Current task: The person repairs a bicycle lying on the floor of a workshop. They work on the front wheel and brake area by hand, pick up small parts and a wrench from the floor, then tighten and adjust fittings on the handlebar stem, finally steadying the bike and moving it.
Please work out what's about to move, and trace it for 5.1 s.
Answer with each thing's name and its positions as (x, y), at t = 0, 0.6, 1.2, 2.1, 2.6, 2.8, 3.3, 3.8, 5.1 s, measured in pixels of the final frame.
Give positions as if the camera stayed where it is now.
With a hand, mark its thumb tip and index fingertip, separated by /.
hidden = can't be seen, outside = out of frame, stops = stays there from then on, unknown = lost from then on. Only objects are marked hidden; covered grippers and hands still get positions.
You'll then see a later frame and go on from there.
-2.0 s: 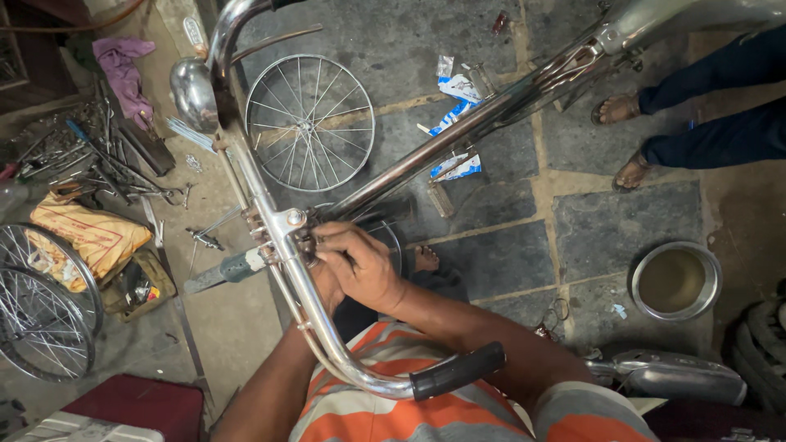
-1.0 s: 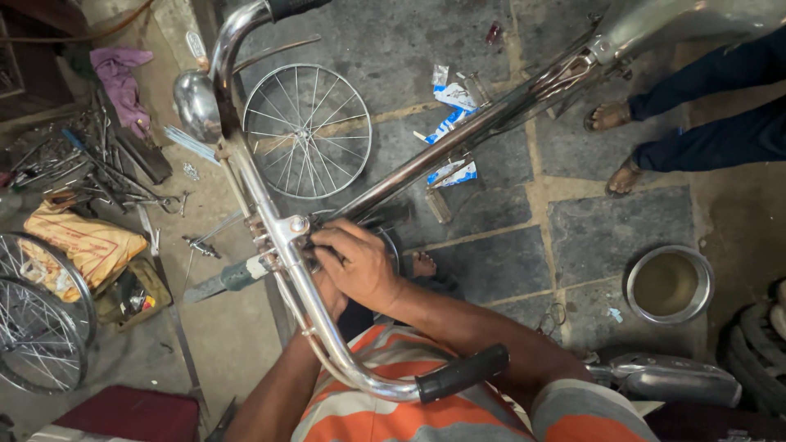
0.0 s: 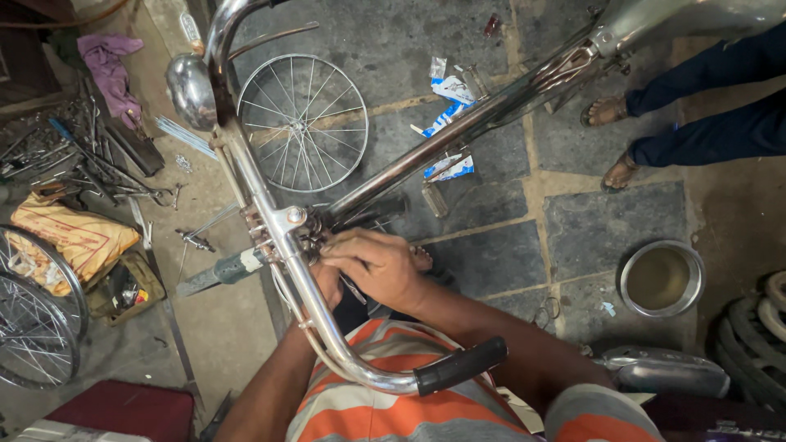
purple-handled screwdriver: hidden hidden hidden hidden hidden hidden (360, 323) (410, 300) (434, 191)
metal pliers: (352, 290) (355, 294) hidden hidden hidden (355, 293) hidden hidden (383, 290)
left hand: (340, 249)/(349, 242) (342, 254)/(349, 245) (347, 258)/(351, 246) (343, 266)/(349, 253) (340, 239)/(345, 231) (338, 234)/(344, 228) (322, 286)/(335, 285) (390, 270)/(406, 287) (343, 255)/(340, 255)
right hand: (335, 261)/(330, 254) (324, 255)/(319, 248) (321, 252)/(318, 245) (323, 248)/(320, 242) (319, 243)/(317, 229) (319, 240)/(318, 227) (317, 238)/(317, 223) (414, 337)/(398, 288) (445, 202)/(422, 181)

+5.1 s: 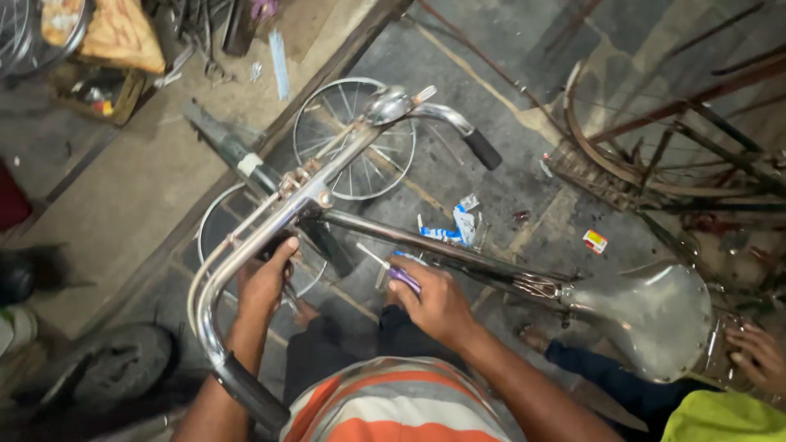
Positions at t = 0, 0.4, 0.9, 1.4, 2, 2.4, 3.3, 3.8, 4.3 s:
bicycle with chrome handlebar: (432, 248) (432, 248) (471, 258) (454, 255) (451, 255) (454, 257) (429, 247) stops
purple-handled screwdriver: (394, 270) (390, 256) (383, 243) (350, 229) (340, 227) (331, 215) (317, 282) (296, 291) (295, 270)
metal pliers: (290, 295) (308, 267) (287, 234) (302, 228) (298, 221) (294, 223) (347, 308) (388, 290) (320, 253)
left hand: (293, 245)/(290, 242) (320, 248)/(315, 241) (306, 214)/(296, 209) (324, 220)/(302, 207) (323, 212)/(303, 193) (321, 212)/(301, 191) (279, 259)/(307, 276) (283, 252)/(284, 235) (289, 218)/(304, 221)
right hand: (393, 283)/(394, 257) (394, 271)/(397, 247) (386, 256)/(385, 233) (354, 244)/(351, 216) (342, 239)/(345, 217) (334, 223)/(347, 218) (354, 332)/(362, 277) (384, 309)/(386, 291) (332, 273)/(315, 265)

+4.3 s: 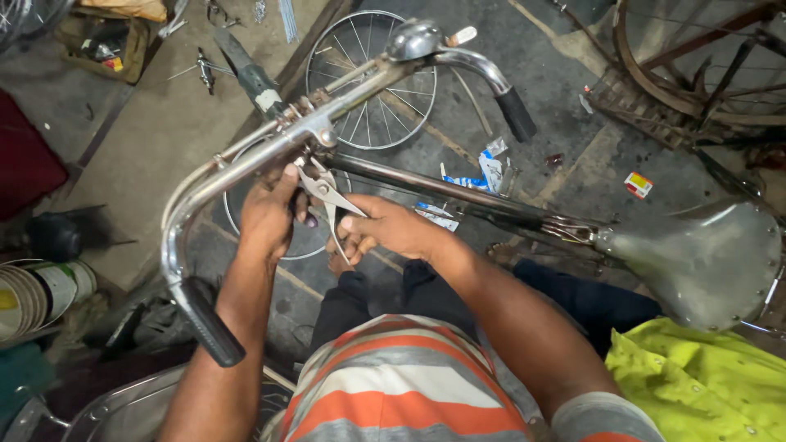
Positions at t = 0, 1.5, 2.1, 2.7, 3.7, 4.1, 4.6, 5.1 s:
purple-handled screwdriver: (307, 219) hidden hidden hidden hidden hidden (326, 234) (383, 206)
metal pliers: (330, 199) (329, 178) (326, 176) (321, 176) (315, 175) (364, 218) (330, 253) (292, 177)
left hand: (296, 163)/(313, 166) (226, 283)/(181, 225) (229, 281)/(184, 227) (225, 283)/(185, 228) (214, 281)/(180, 231) (162, 259)/(178, 271) (319, 212)/(333, 208) (311, 171)/(292, 159)
right hand: (344, 220)/(327, 213) (328, 203)/(309, 198) (320, 189)/(330, 215) (314, 186)/(318, 217) (303, 192)/(299, 219) (354, 222)/(348, 221) (345, 263)/(345, 233) (392, 221)/(386, 191)

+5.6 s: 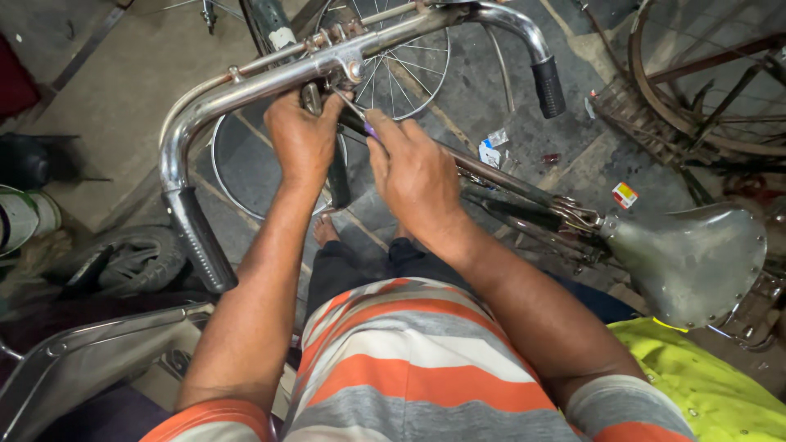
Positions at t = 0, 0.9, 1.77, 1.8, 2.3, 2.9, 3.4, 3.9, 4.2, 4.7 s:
bicycle with chrome handlebar: (467, 163) (483, 191) (460, 193) (459, 195) (462, 161) (483, 171) (484, 172) (470, 166) (466, 162) (456, 158)
purple-handled screwdriver: (365, 124) (366, 97) hidden hidden hidden hidden (362, 106) (363, 111) (363, 114) (344, 210)
metal pliers: (311, 101) (317, 95) (322, 94) (322, 94) (320, 94) (316, 93) (313, 95) (314, 106) (307, 107) (349, 193)
left hand: (341, 94)/(324, 92) (347, 96)/(322, 88) (347, 93)/(325, 74) (348, 93)/(325, 74) (347, 92)/(325, 72) (344, 91)/(323, 69) (344, 91)/(321, 72) (343, 97)/(324, 84) (335, 96)/(324, 94) (319, 155)/(339, 145)
right hand: (369, 143)/(369, 110) (368, 100)/(367, 87) (372, 95)/(374, 81) (371, 95)/(373, 80) (371, 96)/(389, 90) (375, 117)/(377, 107) (369, 123)/(379, 115) (359, 122)/(377, 113) (362, 130)/(379, 126) (363, 187)/(369, 172)

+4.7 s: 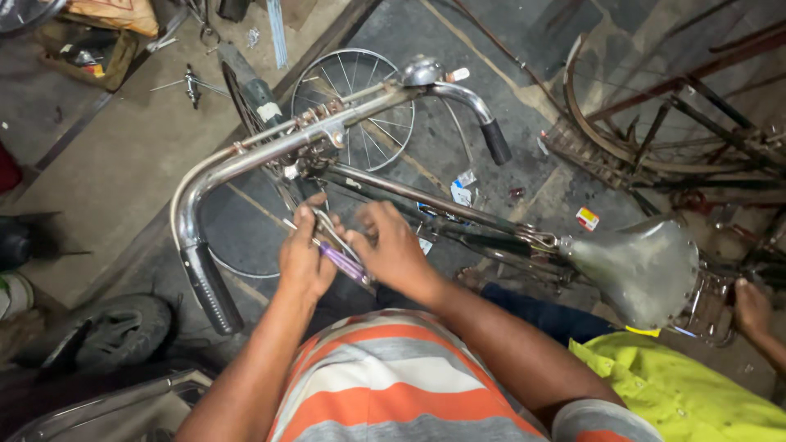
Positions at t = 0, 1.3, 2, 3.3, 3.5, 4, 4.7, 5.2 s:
purple-handled screwdriver: (334, 255) (284, 215) (279, 229) stops
metal pliers: (338, 239) (331, 176) (320, 194) (324, 179) stops
left hand: (309, 209)/(326, 198) (305, 152)/(298, 162) (299, 162)/(305, 159) (307, 168)/(307, 164) (309, 170)/(309, 166) (307, 170)/(304, 165) (308, 171)/(310, 165) (306, 170)/(305, 160)
right hand: (351, 233)/(355, 219) (328, 194)/(335, 188) (325, 217)/(304, 209) (321, 194)/(319, 213) (322, 199)/(307, 209) (326, 200)/(305, 207) (321, 194)/(308, 210) (326, 198)/(306, 211)

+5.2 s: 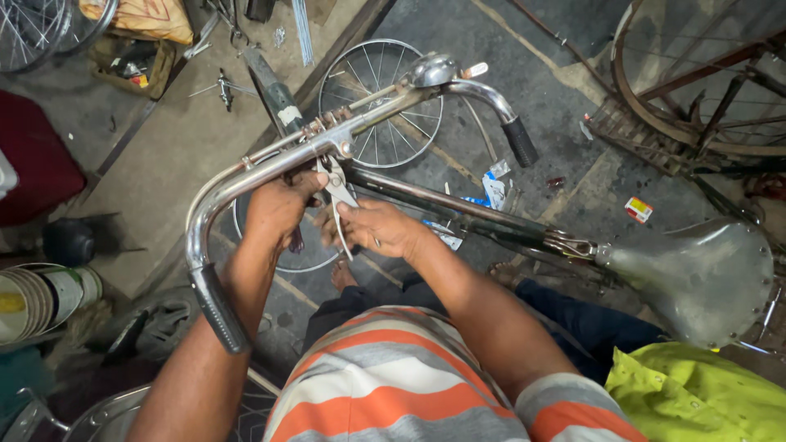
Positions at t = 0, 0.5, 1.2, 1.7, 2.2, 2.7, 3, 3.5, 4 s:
purple-handled screwdriver: (296, 239) (298, 240) (347, 277) (495, 250) (694, 180) (664, 175) (659, 181) (660, 180) (654, 179)
metal pliers: (338, 192) (338, 189) (368, 245) (488, 234) (697, 196) (673, 196) (664, 198) stops
left hand: (322, 177)/(321, 167) (325, 178)/(323, 170) (315, 231)/(334, 221) (248, 317)/(232, 287) (347, 316)/(287, 306) (342, 300)/(340, 315) (341, 308)/(333, 317) (337, 311)/(338, 319) (350, 302)/(334, 304)
right hand: (343, 206)/(324, 219) (343, 200)/(328, 228) (360, 263)/(355, 248) (472, 251)/(482, 224) (688, 205)/(710, 212) (674, 203)/(686, 189) (666, 207)/(677, 191) stops

